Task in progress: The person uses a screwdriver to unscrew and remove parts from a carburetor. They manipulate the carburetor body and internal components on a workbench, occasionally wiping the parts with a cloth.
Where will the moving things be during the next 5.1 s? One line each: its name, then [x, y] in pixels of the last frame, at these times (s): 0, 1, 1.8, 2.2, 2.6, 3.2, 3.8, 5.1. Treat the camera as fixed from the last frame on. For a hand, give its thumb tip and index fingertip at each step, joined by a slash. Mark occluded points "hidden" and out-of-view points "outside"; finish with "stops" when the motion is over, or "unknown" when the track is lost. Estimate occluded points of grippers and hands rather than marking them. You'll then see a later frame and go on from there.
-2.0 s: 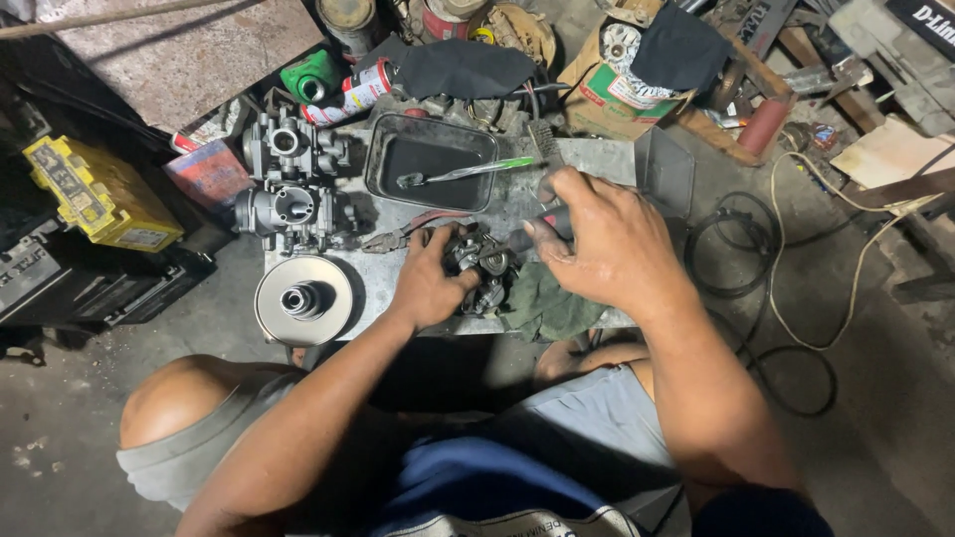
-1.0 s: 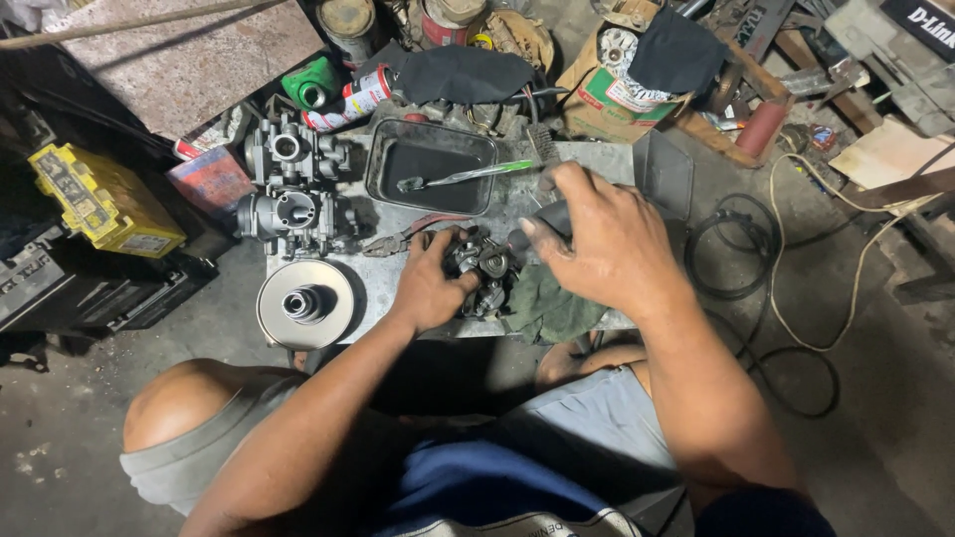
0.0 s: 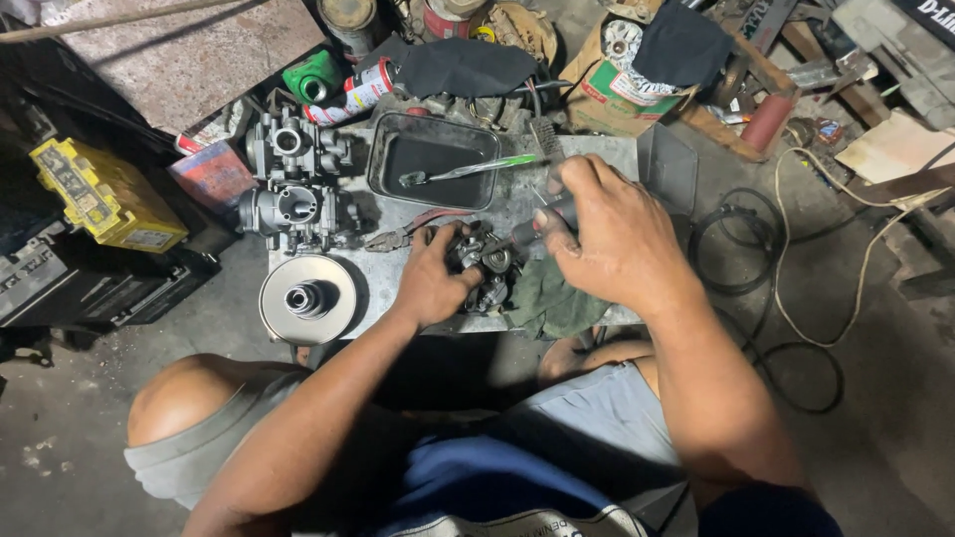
small metal carburetor: [482, 267] [484, 268] [478, 267] [470, 268] [454, 265] [466, 273] [477, 275] [441, 258]
black and red screwdriver: [534, 230] [534, 234] [531, 224] [515, 231] [500, 251] [503, 280] [561, 288] [563, 262]
left hand: [476, 278]/[465, 234] [475, 277]/[467, 237] [479, 274]/[450, 237] [466, 277]/[437, 245] [465, 280]/[422, 258] [479, 287]/[432, 266] [496, 288]/[456, 270] [473, 274]/[423, 245]
right hand: [553, 232]/[559, 188] [542, 232]/[557, 187] [546, 241]/[532, 184] [540, 245]/[530, 203] [531, 269]/[522, 236] [539, 294]/[536, 272] [591, 310]/[595, 279] [596, 268]/[617, 244]

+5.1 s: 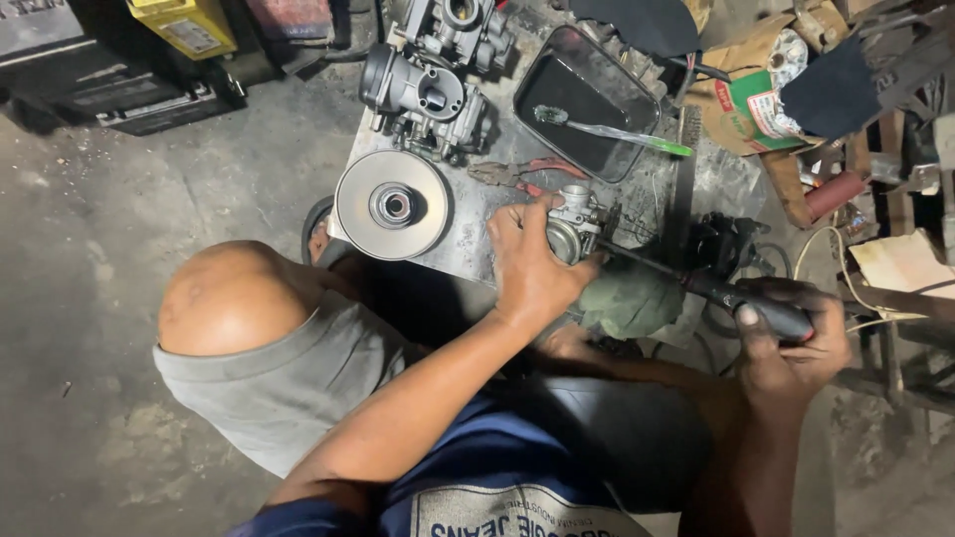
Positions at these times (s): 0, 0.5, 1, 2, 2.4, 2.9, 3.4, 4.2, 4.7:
right hand: [749, 311]/[776, 294] [745, 307]/[768, 293] [747, 327]/[761, 304] [644, 239]/[664, 240] [634, 249]/[656, 257] [648, 264]/[667, 265] [658, 264]/[672, 270] [649, 260]/[669, 269] [653, 249]/[678, 256]

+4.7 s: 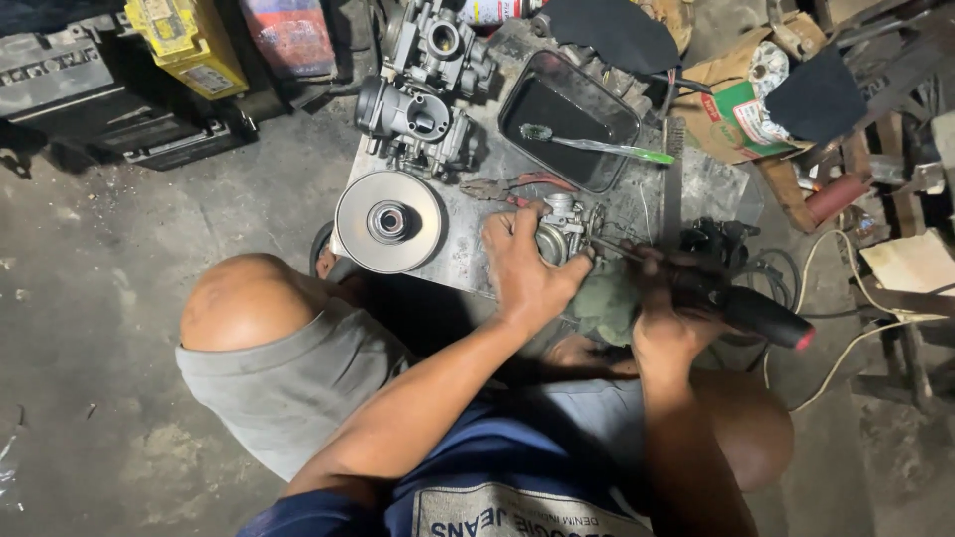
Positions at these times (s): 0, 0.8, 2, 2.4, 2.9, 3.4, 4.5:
small metal carburetor: [561, 231] [562, 231] [566, 233] [568, 235] [568, 236] [570, 235] [580, 242]
black and red screwdriver: [698, 288] [703, 270] [701, 265] [696, 284] stops
left hand: [584, 260]/[544, 215] [585, 260]/[546, 216] [589, 263]/[549, 218] [589, 266]/[551, 221] [592, 267]/[552, 220] [591, 265]/[552, 223] [596, 274]/[561, 233]
right hand: [632, 252]/[656, 257] [623, 249]/[658, 239] [793, 279]/[806, 272] [777, 284]/[776, 275] [769, 293]/[775, 270] [766, 288]/[777, 262] [761, 306]/[771, 284]

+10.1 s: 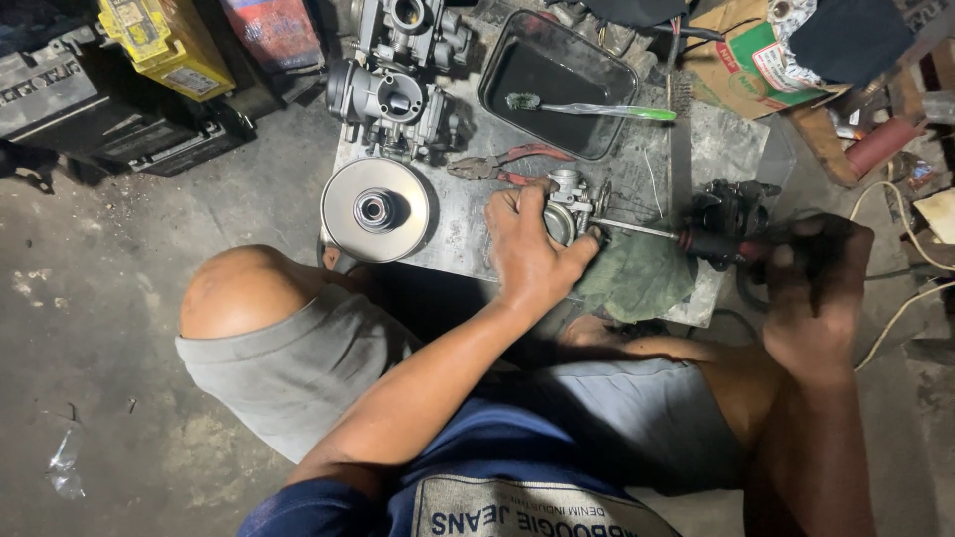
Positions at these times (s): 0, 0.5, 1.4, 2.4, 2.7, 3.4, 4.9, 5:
right hand: [786, 253]/[807, 237] [783, 252]/[810, 236] [770, 263]/[807, 234] [775, 248]/[807, 237] [778, 256]/[808, 233] [781, 253]/[805, 233] [772, 262]/[801, 234] [771, 266]/[800, 233]

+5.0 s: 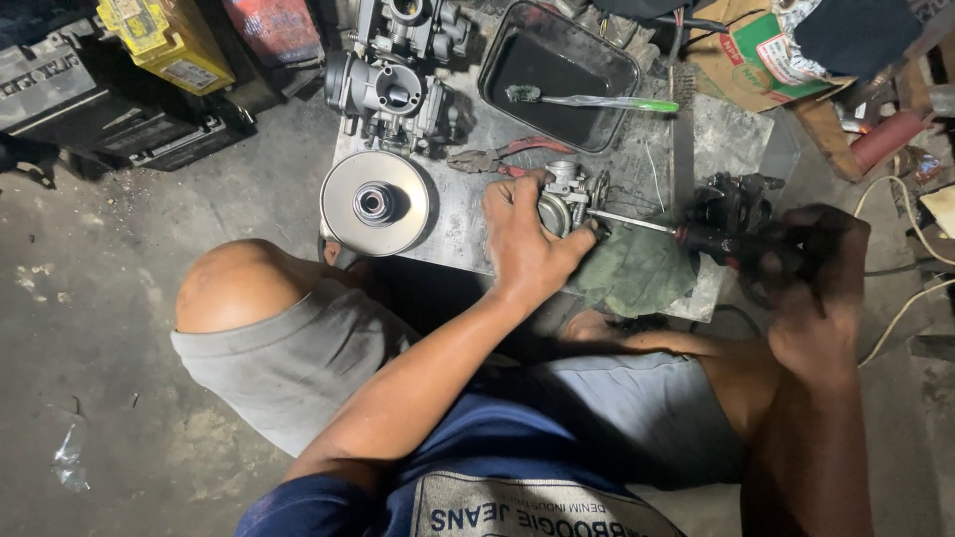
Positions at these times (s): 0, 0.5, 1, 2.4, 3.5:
right hand: [772, 259]/[802, 225] [793, 241]/[806, 220] [776, 246]/[809, 227] [773, 253]/[789, 240] [798, 244]/[791, 239]

